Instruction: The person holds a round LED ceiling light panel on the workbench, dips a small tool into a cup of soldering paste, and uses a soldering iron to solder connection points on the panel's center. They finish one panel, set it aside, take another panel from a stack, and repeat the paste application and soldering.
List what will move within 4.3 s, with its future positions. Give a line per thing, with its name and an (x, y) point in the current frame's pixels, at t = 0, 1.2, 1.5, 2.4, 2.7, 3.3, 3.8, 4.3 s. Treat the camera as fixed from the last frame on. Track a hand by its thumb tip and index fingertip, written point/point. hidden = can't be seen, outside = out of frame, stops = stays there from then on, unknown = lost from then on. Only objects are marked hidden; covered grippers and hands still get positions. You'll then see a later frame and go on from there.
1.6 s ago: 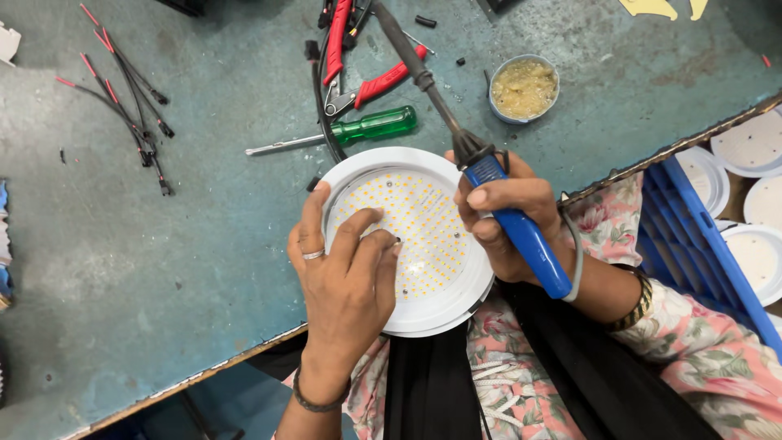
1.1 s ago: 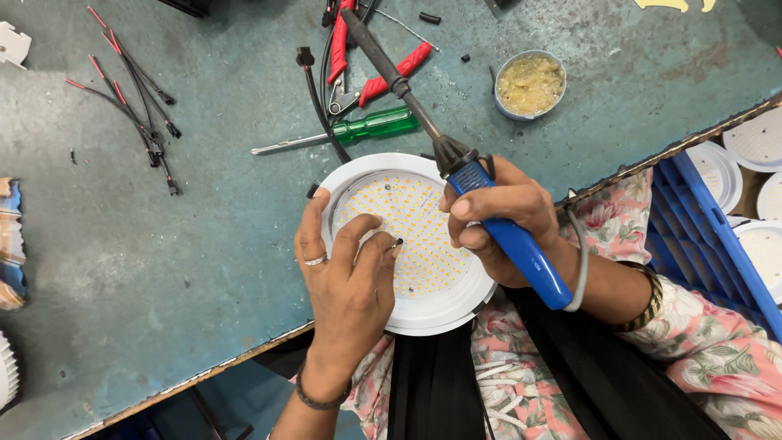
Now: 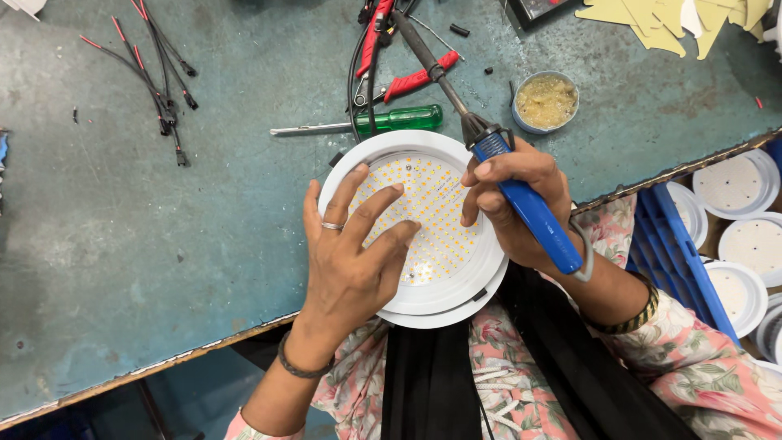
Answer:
blue-handled soldering iron: (489, 144) (613, 110) (605, 51) (430, 166) (418, 178) (388, 180) stops
small blue cup of soldering paste: (545, 101) (545, 101) (545, 101) (466, 209) (463, 223) (442, 218) (435, 223) (430, 224)
round white LED light panel: (413, 222) (399, 214) (389, 220) (359, 229) (358, 229) (344, 233) stops
left hand: (400, 241)/(411, 231) (395, 232)/(389, 219) (394, 230)/(386, 220) (363, 243)/(349, 235) (359, 244)/(349, 236) (353, 236)/(327, 216) stops
right hand: (483, 205)/(490, 172) (563, 169)/(588, 144) (522, 149)/(579, 78) (417, 261)/(400, 217) (414, 271)/(384, 233) (392, 266)/(352, 230) (396, 270)/(356, 233) (394, 273)/(356, 230)

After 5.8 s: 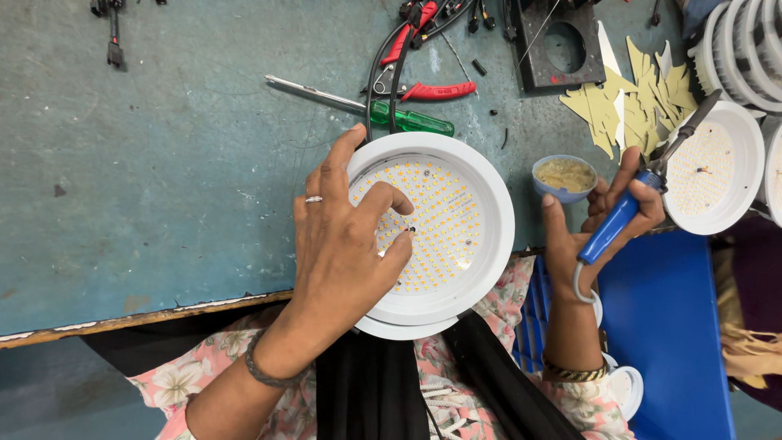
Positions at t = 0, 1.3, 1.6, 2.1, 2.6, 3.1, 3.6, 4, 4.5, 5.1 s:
blue-handled soldering iron: (648, 181) (610, 99) (604, 98) (704, 158) (587, 278) (552, 284) (544, 282) (552, 281) (540, 282) (609, 250)
left hand: (405, 238)/(398, 211) (422, 244)/(412, 218) (421, 245)/(410, 221) (416, 241)/(411, 213) (409, 239)/(403, 210) stops
right hand: (547, 199)/(618, 195) (626, 85)/(616, 95) (619, 85)/(612, 100) (766, 160)/(741, 161) (610, 295)/(618, 274) (551, 280)/(552, 263) (542, 283)/(555, 268) (558, 283)/(568, 264) (536, 283)/(539, 269) (628, 270)/(670, 235)

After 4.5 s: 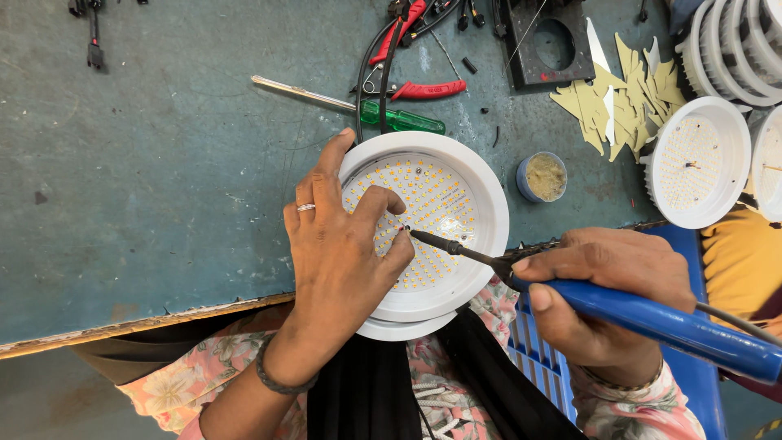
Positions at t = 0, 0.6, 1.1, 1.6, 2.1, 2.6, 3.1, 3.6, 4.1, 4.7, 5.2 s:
blue-handled soldering iron: (538, 279) (606, 244) (550, 140) (585, 209) (404, 152) (586, 222) (530, 202) (530, 235) (543, 262) (525, 217) (507, 233)
round white LED light panel: (412, 227) (413, 228) (420, 239) (397, 207) (20, 43) (432, 249) (445, 228) (436, 246) (453, 224) (447, 209) (445, 216)
round white LED light panel: (406, 255) (406, 255) (406, 255) (406, 255) (270, 178) (224, 151) stops
left hand: (400, 239)/(394, 211) (401, 239)/(393, 211) (358, 242)/(312, 187) (316, 191)/(293, 154) outside (420, 188)/(453, 146) (437, 248)/(448, 227) (413, 272)/(427, 251) (435, 248)/(451, 232) (437, 232)/(450, 216) (452, 230)/(451, 225)
right hand: (533, 280)/(536, 265) (626, 265)/(667, 228) (531, 201)/(544, 160) (514, 258)/(567, 228) (325, 215)/(382, 176) (499, 245)/(566, 240) (495, 238)/(523, 221) (484, 258)/(527, 254) (475, 275)/(532, 284) (486, 238)/(522, 233) (475, 255)/(506, 245)

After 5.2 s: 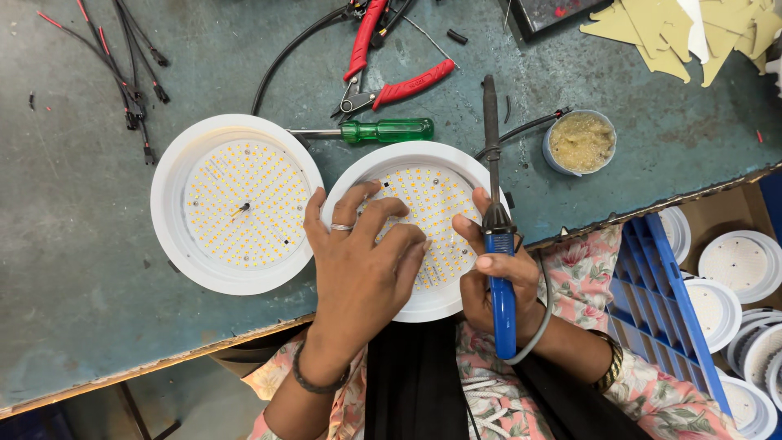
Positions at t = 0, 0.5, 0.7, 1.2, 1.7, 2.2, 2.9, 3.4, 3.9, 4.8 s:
blue-handled soldering iron: (499, 235) (629, 239) (706, 148) (684, 122) (486, 173) (453, 172) (518, 157) (762, 153) (739, 150) (541, 247)
small blue cup of soldering paste: (580, 142) (580, 142) (580, 142) (591, 148) (452, 220) (425, 222) (453, 205) (643, 154) (611, 144) (611, 144)
round white LED light panel: (415, 231) (411, 229) (405, 228) (393, 234) (391, 225) (385, 225) (390, 223) (413, 217) (413, 216) (402, 224)
left hand: (422, 246)/(416, 243) (399, 249)/(405, 235) (397, 245)/(398, 235) (390, 236)/(384, 228) (386, 233)/(380, 228) (384, 232)/(376, 227) (385, 229)/(375, 229) (406, 223)/(394, 225) (404, 224)/(391, 227) (394, 232)/(384, 232)
right hand: (474, 260)/(485, 254) (538, 246)/(593, 248) (568, 203)/(668, 164) (553, 173)/(666, 121) (436, 254)/(450, 209) (419, 255)/(421, 210) (447, 244)/(489, 190) (616, 186)/(762, 156) (618, 171)/(735, 141) (528, 245)/(570, 238)

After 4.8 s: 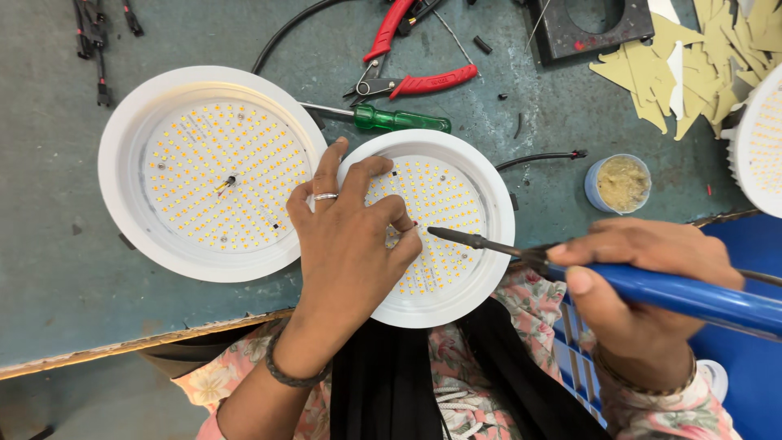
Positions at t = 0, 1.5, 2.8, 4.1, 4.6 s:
blue-handled soldering iron: (580, 269) (624, 213) (612, 55) (583, 305) (552, 290)
round white LED light panel: (418, 229) (412, 229) (412, 243) (419, 251) (417, 250)
left hand: (408, 235)/(398, 234) (405, 233)/(393, 232) (409, 245)/(395, 241) (412, 253)/(401, 252) (408, 254)/(399, 253)
right hand: (571, 266)/(606, 263) (617, 193)/(625, 194) (633, 18)/(627, 35) (561, 296)/(579, 293) (531, 283)/(531, 275)

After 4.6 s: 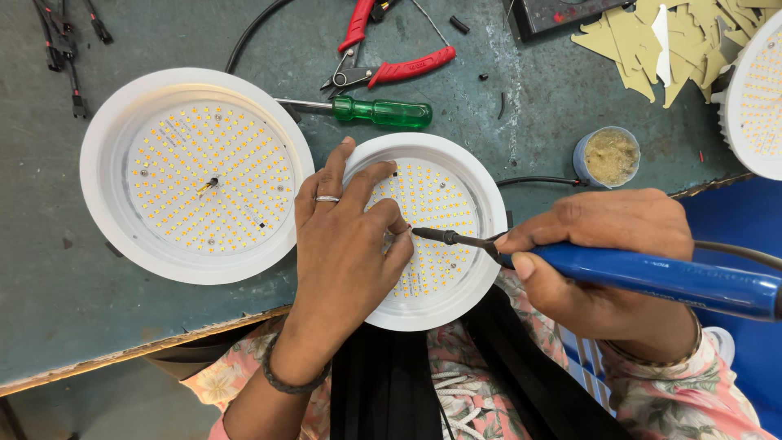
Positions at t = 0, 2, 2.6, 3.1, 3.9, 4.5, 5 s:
blue-handled soldering iron: (538, 254) hidden (434, 208) (423, 197) (498, 232) (499, 171) (481, 190)
round white LED light panel: (409, 230) outside outside hidden hidden hidden hidden
round white LED light panel: (198, 176) (198, 176) (307, 230) (329, 251) (366, 277) (367, 255) (369, 249)
left hand: (401, 235)/(393, 235) outside (240, 202)/(220, 161) (296, 273)/(322, 256) (364, 270)/(353, 266) (350, 243)/(344, 244) (345, 239)/(345, 224)
right hand: (516, 249)/(517, 242) (613, 176)/(643, 155) (407, 253)/(420, 226) (403, 244)/(408, 215) (432, 279)/(481, 251) (427, 238)/(480, 195) (428, 250)/(466, 208)

